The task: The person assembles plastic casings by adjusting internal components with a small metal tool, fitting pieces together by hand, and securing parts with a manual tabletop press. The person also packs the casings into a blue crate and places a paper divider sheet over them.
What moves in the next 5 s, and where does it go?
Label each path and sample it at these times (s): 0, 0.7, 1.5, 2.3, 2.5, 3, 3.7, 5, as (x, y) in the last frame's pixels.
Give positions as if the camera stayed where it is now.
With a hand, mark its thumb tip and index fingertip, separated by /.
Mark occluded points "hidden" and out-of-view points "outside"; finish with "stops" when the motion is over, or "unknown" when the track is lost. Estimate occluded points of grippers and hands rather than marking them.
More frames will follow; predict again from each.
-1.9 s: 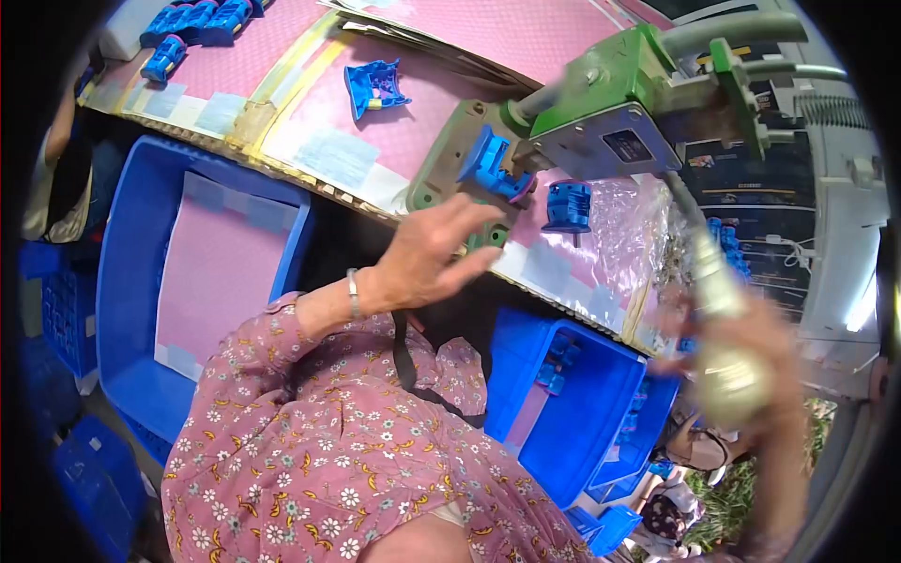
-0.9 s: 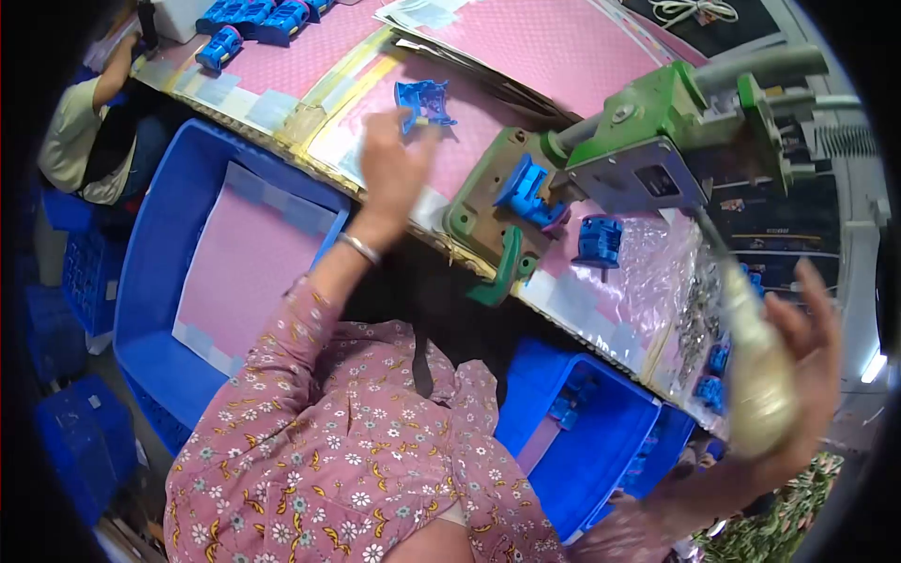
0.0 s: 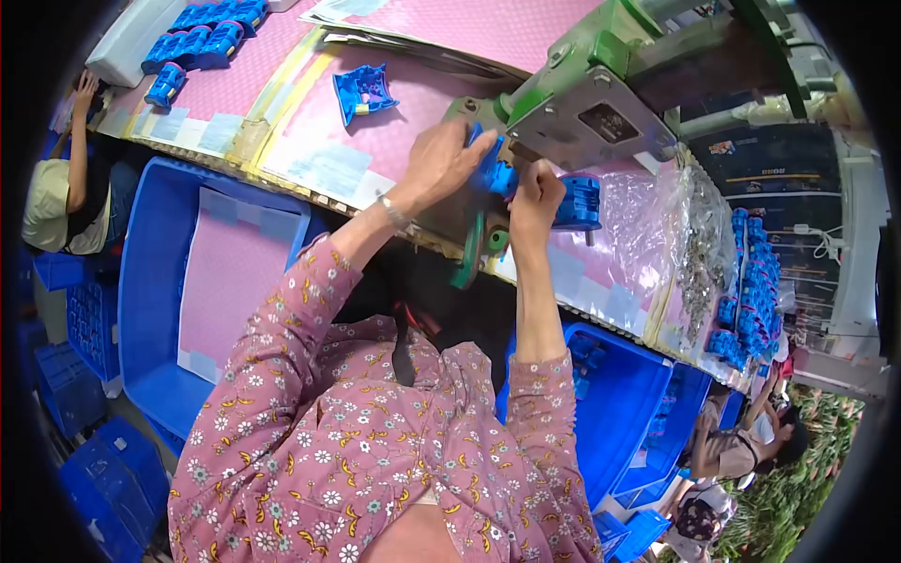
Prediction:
blue plastic casing with pink rim: (493, 166) (483, 183) (363, 80) (151, 89) (154, 93) hidden hidden hidden
blue plastic casing with pink rim: (577, 203) (577, 203) (577, 203) (577, 203) (577, 203) (578, 187) (576, 291) (523, 222)
green clamp handle: (470, 252) (470, 252) (472, 231) (474, 240) stops
left hand: (489, 129)/(463, 144) (470, 139)/(445, 155) (365, 114)/(364, 57) (166, 103)/(150, 80) (202, 98)/(185, 74) (419, 224)/(427, 198) (563, 337)/(561, 241) (483, 215)/(483, 191)
right hand: (525, 164)/(522, 188) (536, 177)/(517, 190) (463, 235)/(469, 237) (451, 233)/(457, 223) (465, 229)/(479, 217) (561, 198)/(606, 188) (538, 327)/(613, 278) (505, 236)/(572, 225)

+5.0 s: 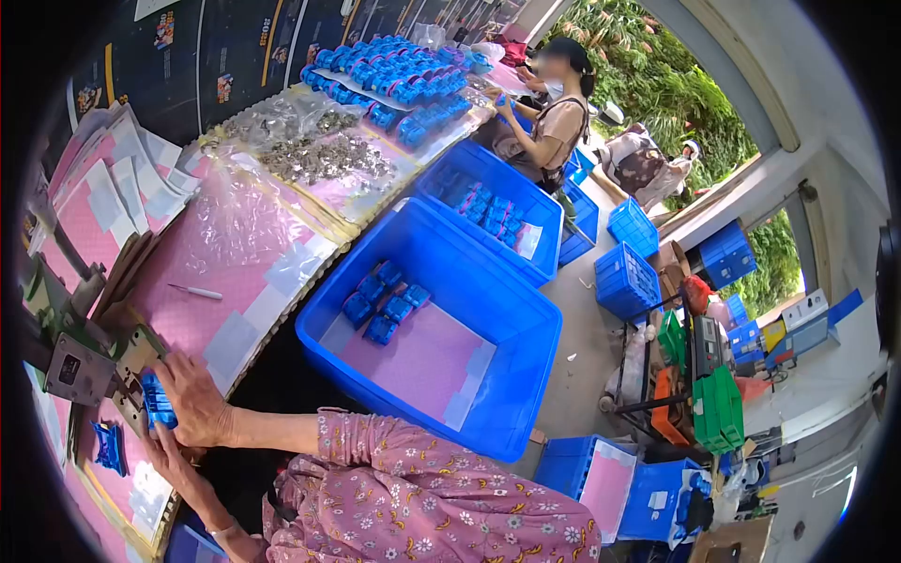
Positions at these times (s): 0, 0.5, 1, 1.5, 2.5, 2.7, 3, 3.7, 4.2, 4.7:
press lever with gold knob: hidden hidden hidden hidden hidden hidden (213, 408) (234, 423) hidden hidden
blue plastic casing with pink rim: (159, 400) (141, 412) (131, 396) stops
left hand: (154, 429)/(148, 413) (125, 424)/(119, 410) (115, 414)/(108, 397) (118, 407)/(111, 396) (126, 442)/(119, 433) (138, 439)/(131, 430) (160, 432)/(150, 424) (179, 373)/(170, 370) (113, 458)/(112, 475) (104, 462)/(95, 468)
right hand: (166, 420)/(160, 362) (150, 403)/(149, 386) (140, 384)/(145, 378) (143, 386)/(148, 381) unknown

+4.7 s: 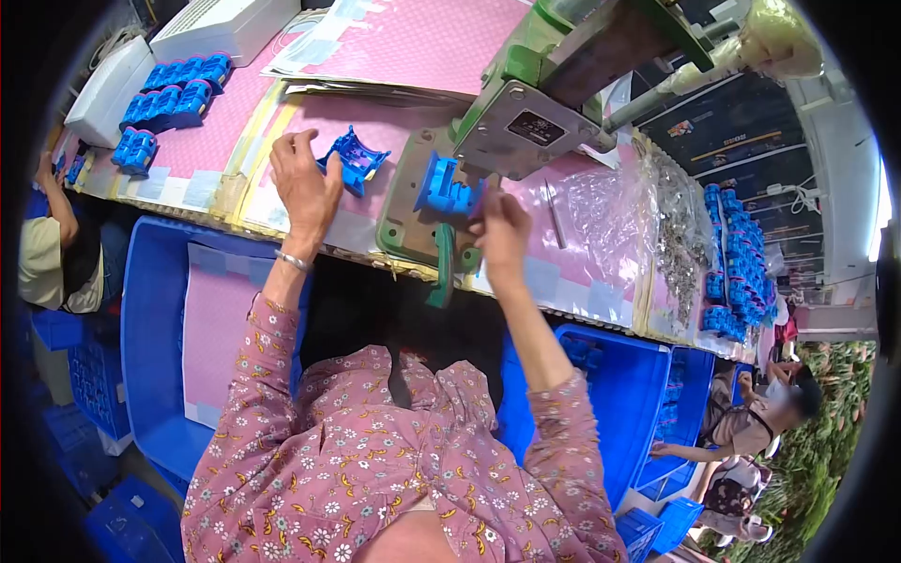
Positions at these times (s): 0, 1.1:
blue plastic casing with pink rim: (448, 187) (410, 177)
left hand: (339, 150)/(321, 135) (383, 150)/(381, 180)

